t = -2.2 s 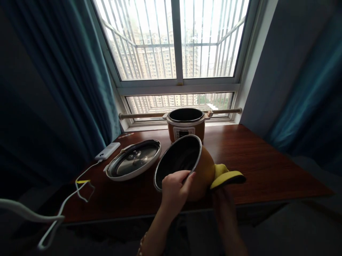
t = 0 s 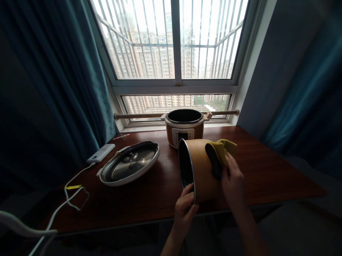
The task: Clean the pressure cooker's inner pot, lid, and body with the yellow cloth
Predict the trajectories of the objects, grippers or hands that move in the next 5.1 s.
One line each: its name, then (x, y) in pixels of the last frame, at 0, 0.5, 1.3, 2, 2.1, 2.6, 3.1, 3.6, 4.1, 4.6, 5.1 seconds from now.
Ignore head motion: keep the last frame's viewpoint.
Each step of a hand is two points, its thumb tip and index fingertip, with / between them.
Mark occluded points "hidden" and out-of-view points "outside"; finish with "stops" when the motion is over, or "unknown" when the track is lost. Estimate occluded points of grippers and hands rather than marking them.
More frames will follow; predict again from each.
gold inner pot with black interior: (202, 170) (204, 176) (205, 177) (204, 177) (205, 177) (206, 179) (205, 185) (206, 189) (205, 186) (210, 183) (215, 179)
yellow cloth with dark backing: (220, 155) (220, 164) (222, 162) (210, 167) (217, 166) (219, 172) (209, 163) (206, 162) (211, 165) (208, 156) (221, 149)
left hand: (199, 204)/(204, 201) (201, 220)/(204, 208) (202, 219)/(206, 207) (195, 217)/(198, 207) (192, 215)/(196, 206) (199, 221)/(204, 205) (203, 232)/(207, 220) (212, 240)/(214, 227) (226, 231)/(227, 225) (196, 189)/(208, 176) (225, 157)/(216, 141)
right hand: (224, 167)/(220, 152) (229, 172)/(227, 160) (225, 175)/(222, 163) (214, 184)/(206, 174) (223, 176)/(218, 166) (224, 187)/(220, 174) (216, 172)/(208, 163) (216, 171)/(206, 164) (208, 178)/(208, 163) (221, 156)/(210, 158) (236, 150)/(232, 138)

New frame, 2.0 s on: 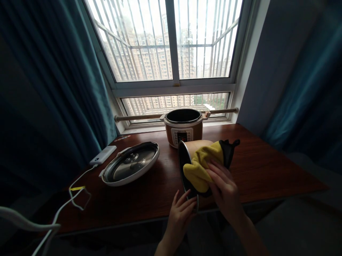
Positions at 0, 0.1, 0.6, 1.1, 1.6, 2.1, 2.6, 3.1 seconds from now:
gold inner pot with black interior: (203, 175) (204, 175) (205, 176) (203, 183) (203, 186) (203, 183) (206, 179) (212, 175)
yellow cloth with dark backing: (207, 164) (214, 163) (216, 168) (206, 161) (203, 160) (207, 162) (205, 153) (218, 147)
left hand: (194, 214)/(198, 204) (192, 212)/(196, 203) (198, 217)/(203, 201) (203, 228)/(206, 216) (211, 235)/(213, 223) (224, 227)/(226, 221) (192, 185)/(202, 172) (221, 155)/(213, 139)
right hand: (211, 181)/(203, 171) (220, 173)/(215, 163) (221, 183)/(217, 170) (212, 169)/(204, 160) (212, 167)/(203, 161) (204, 174)/(204, 160) (217, 153)/(206, 156) (232, 147)/(228, 135)

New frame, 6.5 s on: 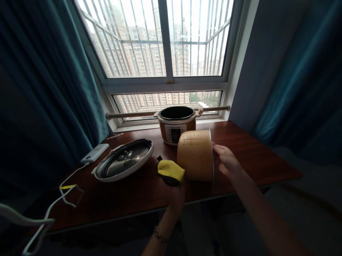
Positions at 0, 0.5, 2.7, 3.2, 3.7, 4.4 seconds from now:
gold inner pot with black interior: (196, 156) (195, 152) (196, 154) (196, 154) (203, 159) (198, 175)
yellow cloth with dark backing: (175, 175) (173, 173) hidden (182, 183) (169, 168) (183, 183)
right hand: (211, 143)/(208, 148) (210, 170)/(207, 165) (210, 152)/(206, 154) (208, 149)/(207, 152) (225, 158)/(223, 157) (221, 194)/(212, 190)

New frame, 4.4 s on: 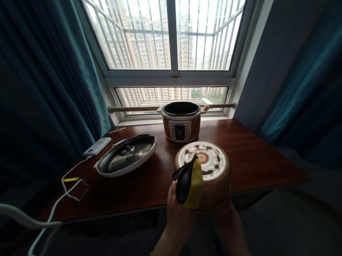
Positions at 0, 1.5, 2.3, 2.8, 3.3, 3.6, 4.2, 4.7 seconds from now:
gold inner pot with black interior: (204, 174) (199, 168) (198, 178) (197, 180) (198, 177) (196, 172) (198, 169) (197, 176)
yellow cloth with dark backing: (190, 183) (213, 182) (194, 158) (204, 163) (186, 160) (205, 179) (204, 182) (207, 169)
left hand: (194, 193)/(195, 183) (209, 197)/(215, 182) (189, 165)/(190, 156) (199, 168)/(203, 157) (177, 170)/(177, 158) (203, 195)/(205, 177) (175, 177)/(175, 175) (175, 169)/(171, 164)
right hand: (228, 195)/(217, 190) (215, 196)/(217, 185) (218, 204)/(220, 191) (219, 204)/(220, 193) (220, 203)/(222, 191) (223, 203)/(223, 190) (199, 192)/(199, 178) (219, 160)/(218, 156)

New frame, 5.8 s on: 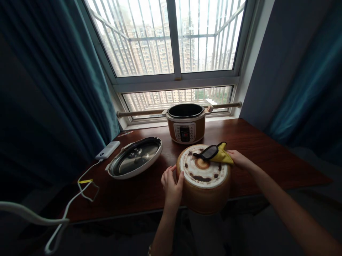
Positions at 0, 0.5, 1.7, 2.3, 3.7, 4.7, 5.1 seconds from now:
gold inner pot with black interior: (204, 178) (204, 176) (203, 175) (202, 174) (200, 175) (222, 166) (240, 161)
yellow cloth with dark backing: (216, 154) (218, 189) (226, 204) (211, 181) (211, 179) (243, 181) (253, 169)
left hand: (181, 172)/(176, 167) (181, 172)/(177, 167) (181, 172)/(177, 167) (181, 172)/(178, 167) (194, 216)/(192, 212) (231, 210)/(234, 205) (249, 202)/(249, 199)
right hand: (221, 151)/(218, 157) (231, 193)/(227, 191) (221, 207)/(218, 202) (208, 201)/(199, 185) (208, 197)/(201, 182) (253, 189)/(248, 171) (240, 183)/(230, 163)

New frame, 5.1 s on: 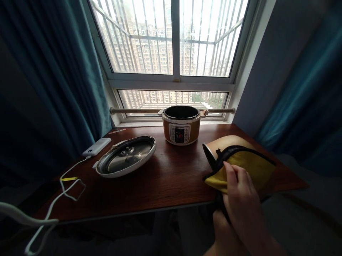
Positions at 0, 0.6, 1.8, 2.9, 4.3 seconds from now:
gold inner pot with black interior: (230, 164) (227, 175) (201, 180) stops
yellow cloth with dark backing: (240, 171) (265, 175) (226, 171) (198, 211) (237, 176)
left hand: (236, 203)/(235, 200) (189, 201)/(199, 205) (180, 193)/(176, 204) (178, 191)/(175, 204) (181, 189)/(179, 200)
right hand: (228, 184)/(220, 165) (256, 164)/(261, 155) (224, 166)/(224, 163) (200, 221)/(199, 217) (229, 176)/(231, 175)

